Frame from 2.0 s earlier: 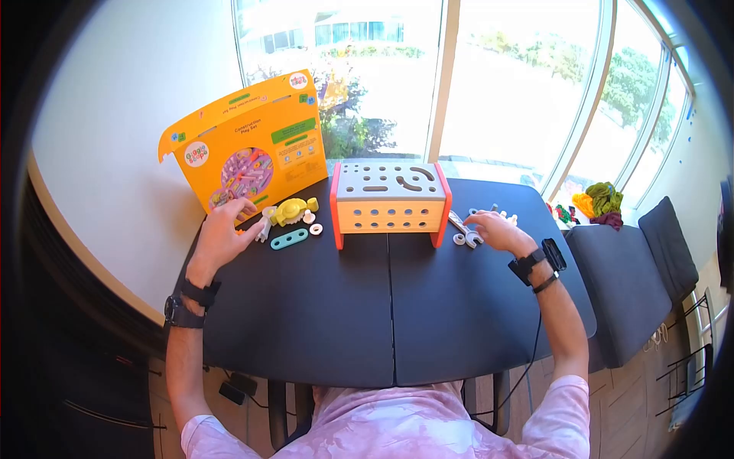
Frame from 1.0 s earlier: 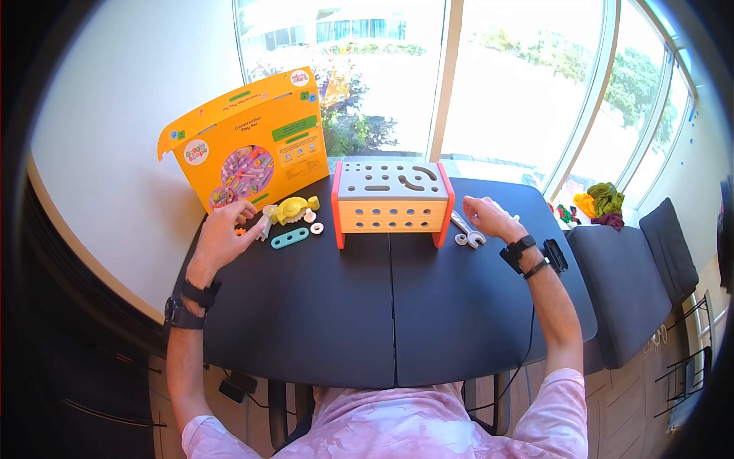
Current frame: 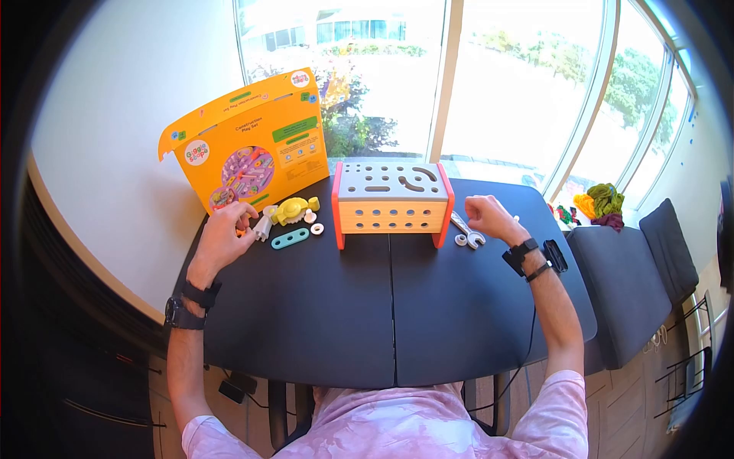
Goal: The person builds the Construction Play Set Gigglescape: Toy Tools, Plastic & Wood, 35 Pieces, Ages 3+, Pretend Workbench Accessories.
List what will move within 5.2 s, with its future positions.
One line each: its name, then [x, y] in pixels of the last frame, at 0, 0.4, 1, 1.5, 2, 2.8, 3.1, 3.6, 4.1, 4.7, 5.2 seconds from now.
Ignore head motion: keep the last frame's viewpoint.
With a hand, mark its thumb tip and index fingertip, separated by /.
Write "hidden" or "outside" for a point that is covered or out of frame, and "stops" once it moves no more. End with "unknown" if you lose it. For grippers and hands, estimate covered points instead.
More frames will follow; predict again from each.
wooden toy workbench with red ends: [392, 202] [392, 202] [392, 202] [392, 202] [392, 202] [392, 202] [395, 204] [401, 207] [410, 213] stops
toy wrench: [467, 229] [467, 229] [467, 229] [467, 229] [467, 229] [467, 229] [467, 229] [467, 229] [467, 229] [474, 210] [479, 196]
left hand: [252, 230]/[251, 219] [250, 234]/[251, 222] [251, 238]/[252, 228] [251, 237]/[252, 227] [273, 234]/[273, 224] [316, 241]/[316, 227] [342, 244]/[343, 223] [341, 195]/[340, 208] [353, 188]/[352, 209] [309, 216]/[304, 212] [313, 228]/[311, 221]
right hand: [473, 220]/[475, 216] [475, 219]/[476, 214] [474, 222]/[470, 220] [473, 223]/[467, 221] [470, 226]/[464, 223] [460, 236]/[451, 218] [440, 233]/[442, 221] [457, 199]/[463, 214] [459, 186]/[467, 213] [464, 224]/[471, 221] [486, 203]/[483, 205]

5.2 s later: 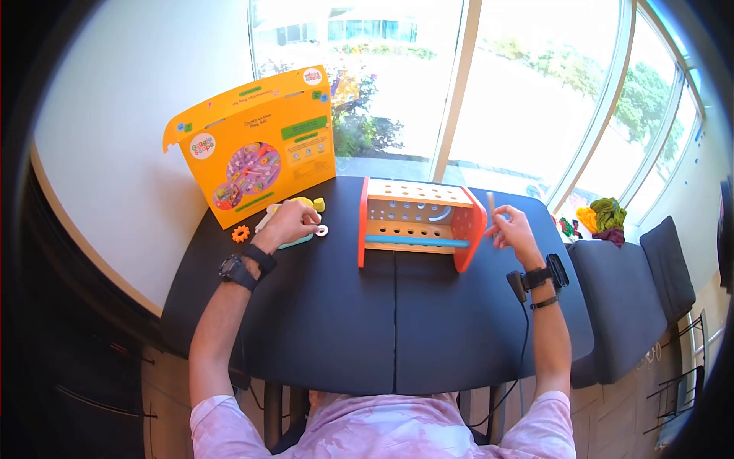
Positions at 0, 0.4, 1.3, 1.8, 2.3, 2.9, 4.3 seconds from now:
toy wrench: [492, 211] [517, 210] [406, 270] [411, 274] [398, 286] [394, 286] [389, 243]
white toy nut: [321, 231] [324, 232] [370, 262] [375, 258] [384, 252] [390, 257] hidden
white toy bolt: [316, 218] [316, 218] [316, 218] [316, 218] [316, 218] [316, 218] [353, 219]
left hand: [318, 230]/[316, 223] [323, 231]/[321, 226] [364, 248]/[368, 244] [368, 249]/[355, 241] [370, 249]/[365, 240] [305, 217]/[302, 206] [359, 226]/[359, 214]
right hand: [493, 215]/[490, 216] [514, 202]/[510, 197] [409, 273]/[406, 257] [408, 278]/[405, 260] [398, 289]/[383, 274] [396, 285]/[384, 279] [380, 244]/[373, 242]

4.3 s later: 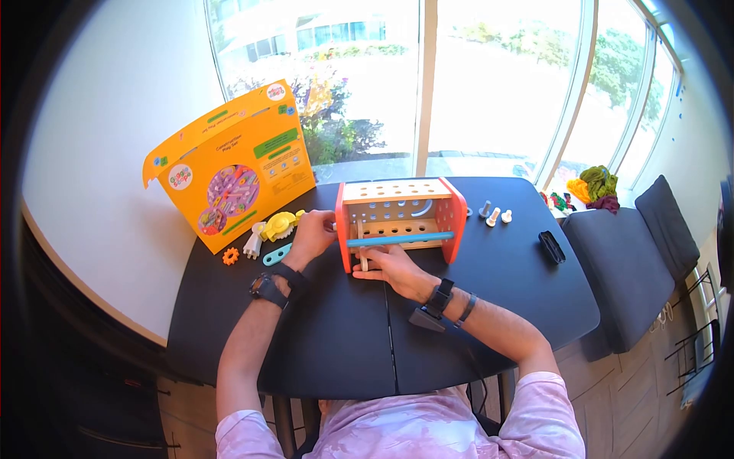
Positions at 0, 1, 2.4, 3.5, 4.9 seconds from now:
right hand: [362, 248]/[356, 246] [356, 245]/[351, 244] [361, 255]/[356, 261] stops

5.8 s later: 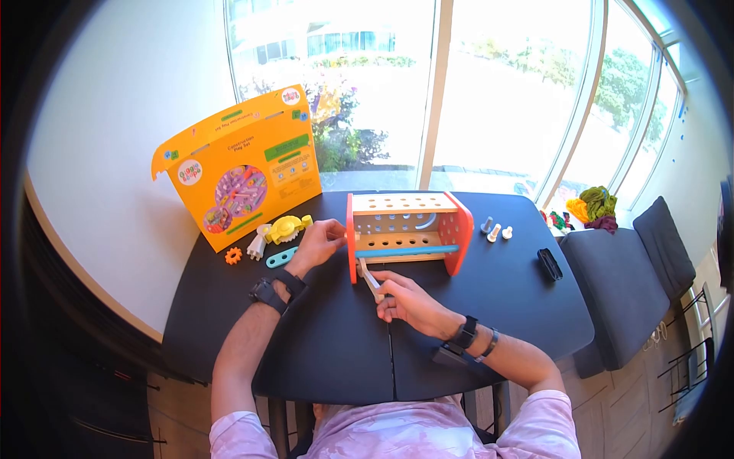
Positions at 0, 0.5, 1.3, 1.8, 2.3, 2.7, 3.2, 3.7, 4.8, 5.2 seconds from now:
toy wrench: [370, 281] [401, 288] [449, 240] [398, 253] [393, 258] [385, 257] [388, 250] [387, 255] [397, 285] [392, 282]
gray toy nut: hidden [471, 228] [471, 228] [471, 228] [468, 226] [468, 210] [422, 245] [414, 246] [401, 252] [397, 251]
left hand: [345, 241]/[345, 233] [331, 209]/[331, 199] [349, 232]/[348, 211] [402, 273]/[406, 264] [371, 271]/[383, 254] [364, 271]/[378, 248] [367, 265]/[383, 239] [369, 269]/[385, 239] [396, 288]/[411, 282] [391, 284]/[404, 278]
right hand: [380, 288]/[367, 278] [421, 311]/[402, 307] [448, 270]/[441, 255] [413, 296]/[400, 291] [468, 226]/[471, 226] [470, 215]/[470, 213] [437, 244]/[424, 244] [432, 244]/[418, 242] [472, 194]/[476, 196] [485, 225]/[478, 222]

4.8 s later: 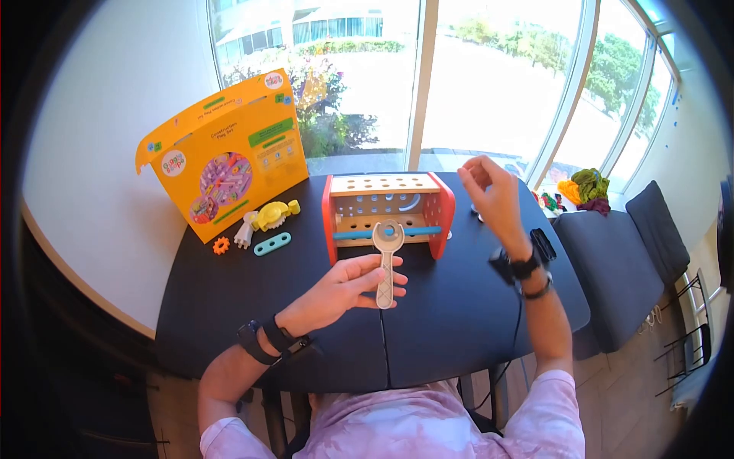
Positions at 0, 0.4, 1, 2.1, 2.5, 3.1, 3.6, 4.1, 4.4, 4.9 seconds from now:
toy wrench: [387, 266] [381, 264] [393, 242] [400, 211] [400, 211] [390, 217] [389, 234] [368, 272] [365, 268] [372, 265]
gray toy nut: [389, 232] [385, 231] [393, 214] [398, 198] [404, 213] [413, 237] [413, 237] [408, 235] [405, 234] [400, 232]
gray toy bolt: hidden hidden [445, 155] [399, 176] stops
left hand: [385, 269]/[401, 263] [380, 266]/[394, 260] [390, 242]/[403, 240] [400, 210]/[407, 209] [401, 207]/[409, 206] [387, 217]/[396, 214] [387, 234]/[396, 233] [369, 282]/[376, 273] [361, 286]/[364, 267] [370, 282]/[378, 272]
right hand: [462, 171]/[466, 173] [476, 205]/[469, 202] [440, 145]/[444, 141] [397, 170]/[405, 166] [398, 175]/[404, 170] [398, 179]/[404, 173] [399, 167]/[406, 166] [419, 250]/[413, 240] [411, 257]/[406, 251] [410, 236]/[408, 229]

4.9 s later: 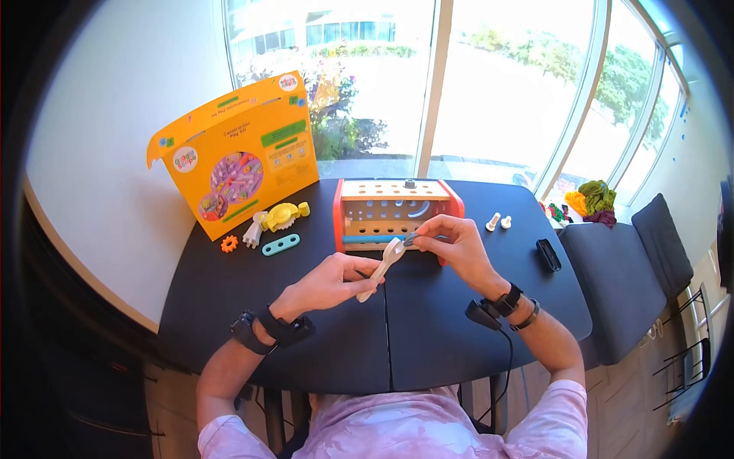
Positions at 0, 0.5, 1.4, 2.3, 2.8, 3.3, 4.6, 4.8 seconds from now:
toy wrench: [381, 270] [387, 270] [409, 226] [411, 217] stops
gray toy nut: [409, 239] [401, 240] [409, 207] stops
left hand: [377, 286]/[386, 277] [382, 282]/[396, 274] [408, 228]/[414, 228] [409, 214]/[416, 214] stops
right hand: [419, 243]/[417, 235] [413, 232]/[409, 225] [410, 174]/[412, 170] [410, 183]/[410, 178] [406, 184]/[410, 178] [399, 180]/[411, 179] [398, 172]/[416, 178] [398, 174]/[417, 180]

